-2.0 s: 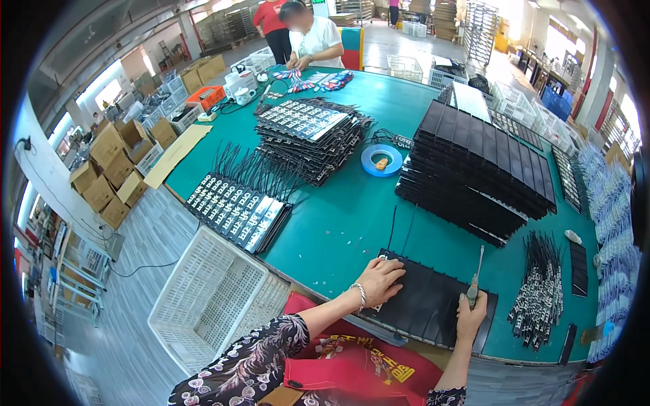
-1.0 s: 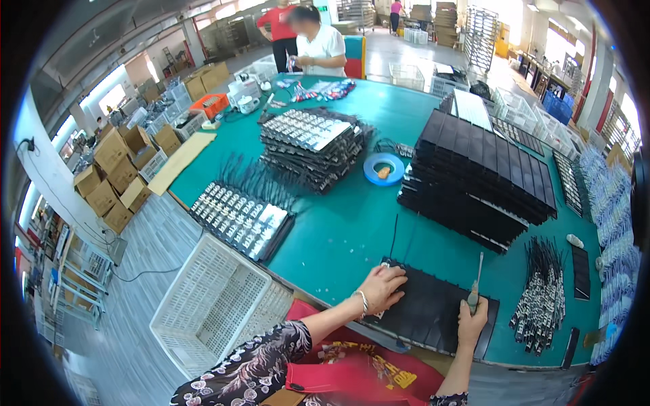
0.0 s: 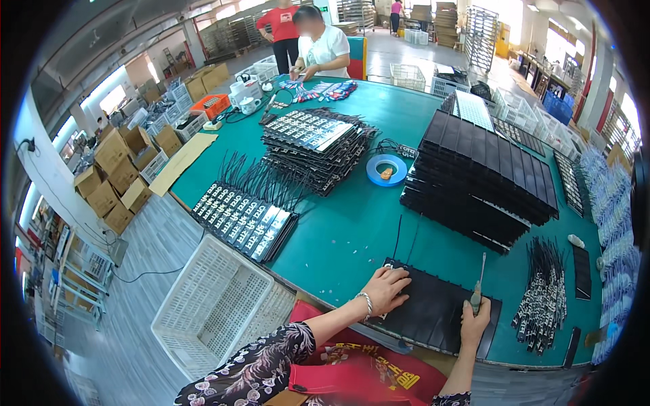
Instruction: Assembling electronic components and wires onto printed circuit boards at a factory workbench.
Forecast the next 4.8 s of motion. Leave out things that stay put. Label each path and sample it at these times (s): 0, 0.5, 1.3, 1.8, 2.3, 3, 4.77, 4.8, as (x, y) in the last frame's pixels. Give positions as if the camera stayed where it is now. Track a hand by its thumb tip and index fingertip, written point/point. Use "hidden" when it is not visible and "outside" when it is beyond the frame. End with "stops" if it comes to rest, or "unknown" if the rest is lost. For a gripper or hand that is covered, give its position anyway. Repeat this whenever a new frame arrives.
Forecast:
green-handled screwdriver: (478, 286) (478, 281) (475, 286) (474, 290) (480, 294) (549, 298) (437, 291) (435, 293)
left hand: (405, 296)/(408, 280) (404, 291)/(407, 276) (401, 298)/(404, 280) (403, 300)/(407, 282) (411, 301)/(415, 285) (420, 301)/(425, 289) (414, 319)/(415, 302) (414, 318)/(416, 302)
right hand: (468, 302)/(472, 301) (466, 297)/(471, 297) (462, 302)/(467, 301) (460, 305)/(467, 305) (466, 306)/(474, 302) (542, 309)/(547, 311) (427, 313)/(437, 289) (427, 315)/(435, 291)

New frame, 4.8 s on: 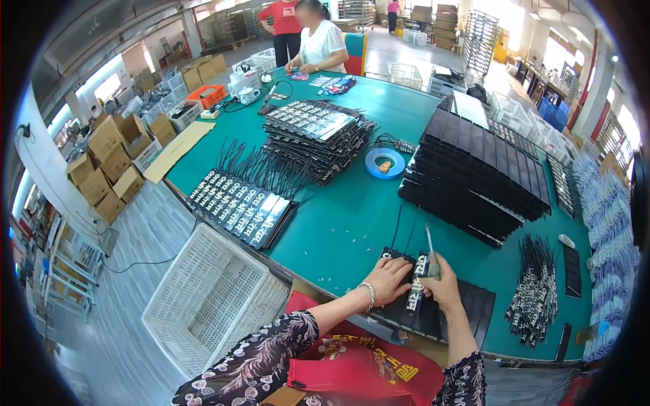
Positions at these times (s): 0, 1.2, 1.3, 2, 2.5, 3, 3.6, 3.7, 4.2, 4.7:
green-handled screwdriver: (432, 255) (461, 258) (459, 257) (485, 240) (479, 233) (476, 226) (467, 199) (469, 194) (496, 240) (565, 231)
black strip with white lettering and cord: (416, 282) (435, 288) (434, 287) (439, 283) (441, 279) (441, 278) (440, 277) (446, 278) stops
left hand: (408, 286)/(409, 265) (434, 286)/(433, 261) (433, 284)/(433, 258) (458, 255)/(458, 243) (460, 243)/(465, 222) (456, 241)/(462, 219) (452, 227)/(453, 204) (454, 226)/(456, 202) (469, 238)/(472, 211) (490, 248)/(493, 225)
right hand: (423, 281)/(432, 254) (446, 281)/(455, 260) (444, 280)/(452, 259) (488, 259)/(491, 241) (487, 248)/(487, 235) (489, 234)/(485, 226) (477, 193)/(476, 196) (478, 188)/(478, 192) (502, 259)/(507, 237) (559, 248)/(560, 242)

